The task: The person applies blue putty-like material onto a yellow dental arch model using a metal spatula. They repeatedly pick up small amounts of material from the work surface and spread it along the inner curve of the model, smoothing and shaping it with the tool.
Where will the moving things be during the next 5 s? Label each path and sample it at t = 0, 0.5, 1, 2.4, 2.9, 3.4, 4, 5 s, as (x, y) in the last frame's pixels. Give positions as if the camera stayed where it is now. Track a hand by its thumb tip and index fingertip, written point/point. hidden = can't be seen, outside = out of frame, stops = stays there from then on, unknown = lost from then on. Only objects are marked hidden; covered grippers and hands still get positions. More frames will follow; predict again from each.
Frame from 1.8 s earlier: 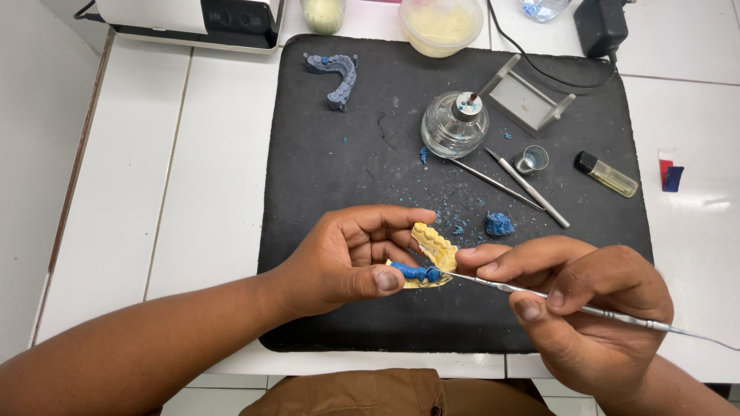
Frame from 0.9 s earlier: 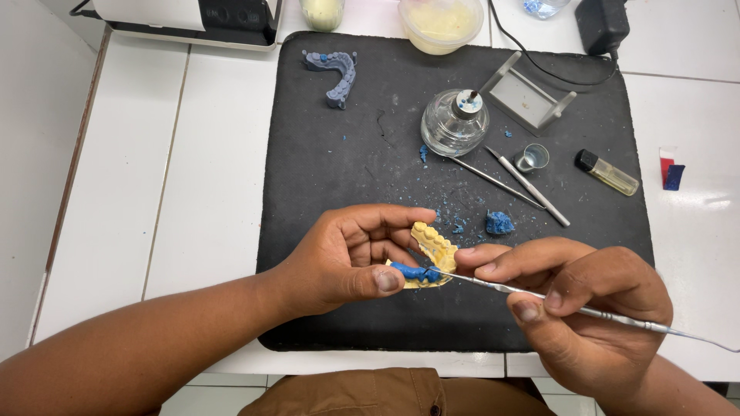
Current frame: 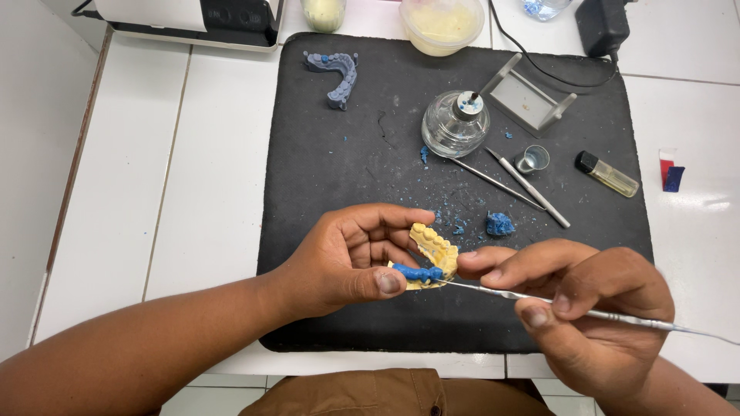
yellow dental arch model with blue wax: (428, 258) (417, 229) (420, 231) (421, 229) (415, 229) (413, 236) stops
double-ended metal dental spatula: (591, 312) (629, 200) (602, 203) (567, 139) (565, 229) (561, 268) (563, 274) (564, 280)
left hand: (401, 279)/(431, 218) (405, 258)/(399, 202) (408, 257)/(403, 204) (407, 256)/(403, 197) (398, 239)/(400, 207) (396, 245)/(401, 214) (398, 255)/(402, 215) (401, 259)/(404, 217)
right hand: (529, 299)/(560, 291) (567, 206)/(580, 203) (556, 221)/(562, 216) (529, 123)/(528, 108) (539, 224)/(539, 213) (521, 266)/(527, 244) (518, 271)/(521, 249) (521, 279)/(519, 263)

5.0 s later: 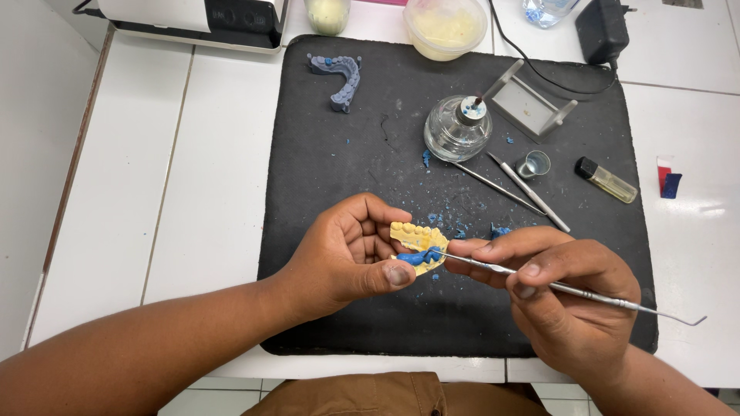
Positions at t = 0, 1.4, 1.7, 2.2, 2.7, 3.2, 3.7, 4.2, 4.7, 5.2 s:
yellow dental arch model with blue wax: (421, 247) (424, 250) (415, 220) (401, 224) (403, 207) (411, 208) (414, 210) (406, 208) stops
double-ended metal dental spatula: (570, 290) (575, 288) (578, 251) (594, 243) (649, 205) (623, 224) (605, 214) (624, 203) (628, 207) (643, 207)
lump of blue wax: (499, 231) (499, 231) (499, 231) (499, 231) (499, 231) (514, 244) stops
left hand: (406, 266)/(408, 224) (406, 271)/(413, 224) (404, 270)/(387, 187) (408, 279)/(365, 204) (405, 258)/(375, 185) (412, 253)/(392, 180) (413, 257)/(396, 183) (405, 252)/(387, 181) stops
right hand: (526, 288)/(525, 272) (539, 285)/(541, 276) (580, 252)/(561, 235) (587, 254)/(553, 231) (587, 200)/(583, 187) (577, 245)/(575, 240) (564, 236)/(567, 242) (576, 217)/(578, 227) (573, 225)/(577, 227) (586, 225)/(590, 225)

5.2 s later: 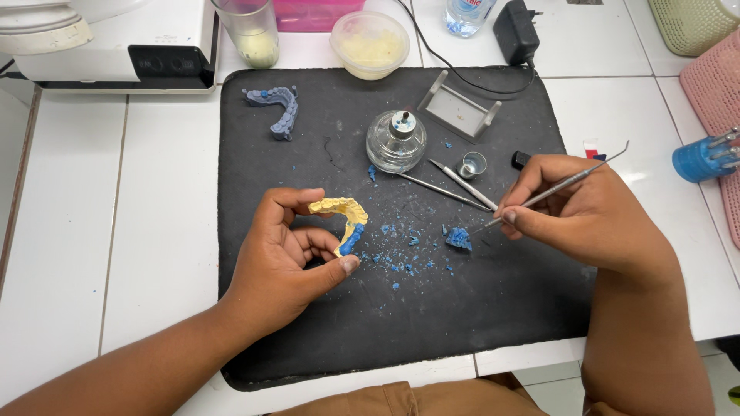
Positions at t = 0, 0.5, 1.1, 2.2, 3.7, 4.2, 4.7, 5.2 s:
yellow dental arch model with blue wax: (345, 221) (350, 221) (347, 220) (347, 225) (376, 267) stops
double-ended metal dental spatula: (553, 190) (492, 137) (487, 140) (485, 145) (508, 278) (509, 282) stops
left hand: (349, 263)/(322, 198) (349, 259)/(330, 193) (346, 260)/(328, 193) (346, 268)/(328, 198) (346, 272)/(375, 248) (349, 272)/(378, 248) stops
right hand: (510, 212)/(514, 213) (480, 135)/(466, 121) (472, 136)/(459, 123) (461, 143)/(457, 128) (447, 283)/(463, 267) (443, 287)/(459, 275) (443, 289)/(460, 277) (449, 294)/(464, 280)

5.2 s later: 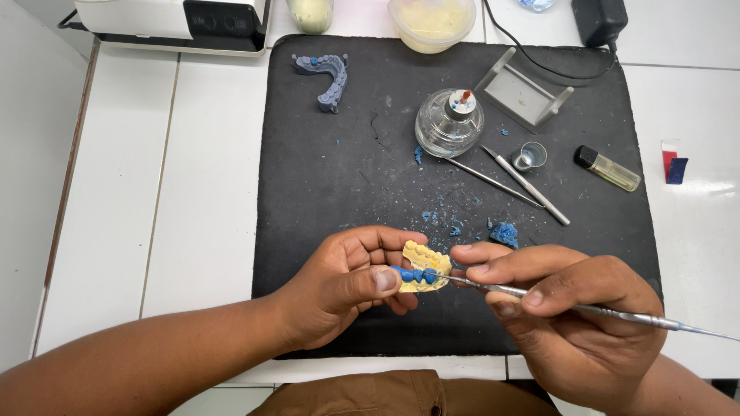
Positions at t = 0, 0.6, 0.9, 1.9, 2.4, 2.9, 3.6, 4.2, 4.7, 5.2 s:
yellow dental arch model with blue wax: (423, 267) (423, 268) (423, 269) (424, 271) (416, 256) (394, 259) (371, 223) (394, 226) (395, 221) (403, 244)
double-ended metal dental spatula: (586, 307) (586, 305) (585, 305) (588, 310) (609, 273) (597, 270) (612, 204) (624, 196) (681, 176) (646, 180)
left hand: (395, 270)/(424, 244) (396, 270)/(423, 244) (397, 270)/(424, 244) (396, 273)/(424, 246) (390, 307)/(396, 214) (389, 313)/(365, 241) (384, 272)/(341, 217) (374, 256)/(379, 187) (342, 193)/(371, 190) (358, 211)/(382, 211)
right hand: (505, 306)/(530, 295) (506, 302)/(530, 291) (506, 302)/(528, 290) (512, 311)/(535, 300) (557, 274)/(586, 260) (542, 255)/(576, 242) (575, 187)/(591, 177) (583, 177)/(589, 162) (634, 181)/(634, 174) (606, 187)/(608, 180)

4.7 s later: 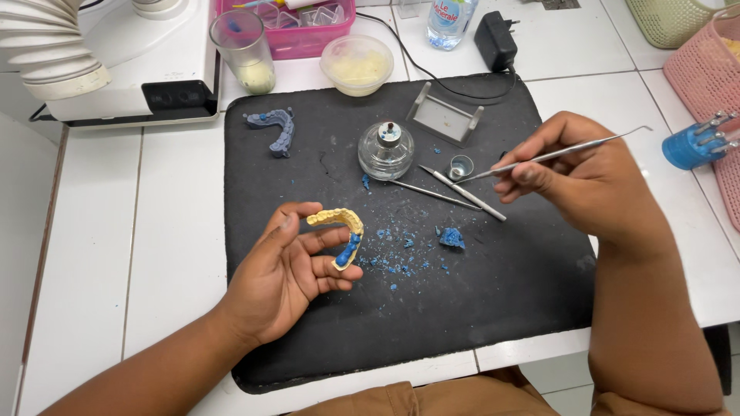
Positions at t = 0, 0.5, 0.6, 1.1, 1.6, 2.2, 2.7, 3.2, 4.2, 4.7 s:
yellow dental arch model with blue wax: (342, 233) (352, 252) (351, 254) (348, 261) (346, 258) (349, 260) (350, 250) (352, 249) (345, 250) (363, 255)
double-ended metal dental spatula: (553, 155) (534, 163) (536, 159) (547, 149) (538, 153) (528, 160) (533, 189) (526, 193) (543, 175) (489, 127)
lump of blue wax: (451, 238) (451, 238) (451, 238) (451, 238) (451, 238) (451, 238) (451, 238) (455, 236) (415, 224) (415, 224)
left hand: (290, 216)/(318, 211) (308, 230)/(329, 227) (308, 231)/(329, 230) (310, 238)/(337, 235) (305, 258)/(354, 226) (319, 281)/(360, 232) (331, 277)/(356, 221) (334, 278)/(358, 220) (324, 277)/(351, 221) (352, 290)/(365, 232)
right hand: (521, 165)/(522, 160) (507, 174)/(507, 169) (509, 168)/(509, 166) (526, 143)/(519, 161) (517, 149)/(508, 164) (489, 177)/(499, 167) (498, 224)/(500, 217) (493, 224)/(496, 218) (494, 196)/(496, 189) (460, 121)/(463, 123)

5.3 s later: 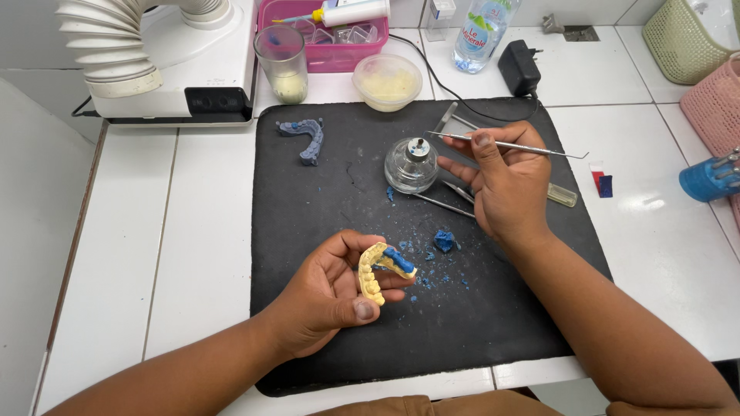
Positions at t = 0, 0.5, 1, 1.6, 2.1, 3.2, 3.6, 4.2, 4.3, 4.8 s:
yellow dental arch model with blue wax: (383, 268) (382, 268) (378, 276) (373, 263) (369, 267) (368, 271) (369, 271) (367, 272) (374, 275) (373, 267)
double-ended metal dental spatula: (506, 144) (505, 144) (506, 145) (514, 147) (499, 251) (491, 275) (490, 275) (509, 251) (541, 222) (519, 203)
left hand: (373, 300)/(385, 243) (377, 303)/(376, 248) (384, 310)/(363, 260) (375, 295)/(359, 250) (377, 309)/(353, 254) (375, 312)/(353, 259) (379, 314)/(354, 259) (375, 315)/(351, 260) (375, 323)/(358, 264) (375, 308)/(357, 251)
right hand: (482, 133)/(484, 136) (479, 137)/(481, 139) (480, 135)/(483, 140) (489, 134)/(494, 139) (462, 249)/(464, 235) (438, 275)/(446, 255) (438, 276)/(446, 255) (481, 254)/(496, 237) (514, 215)/(530, 216) (479, 226)/(490, 227)

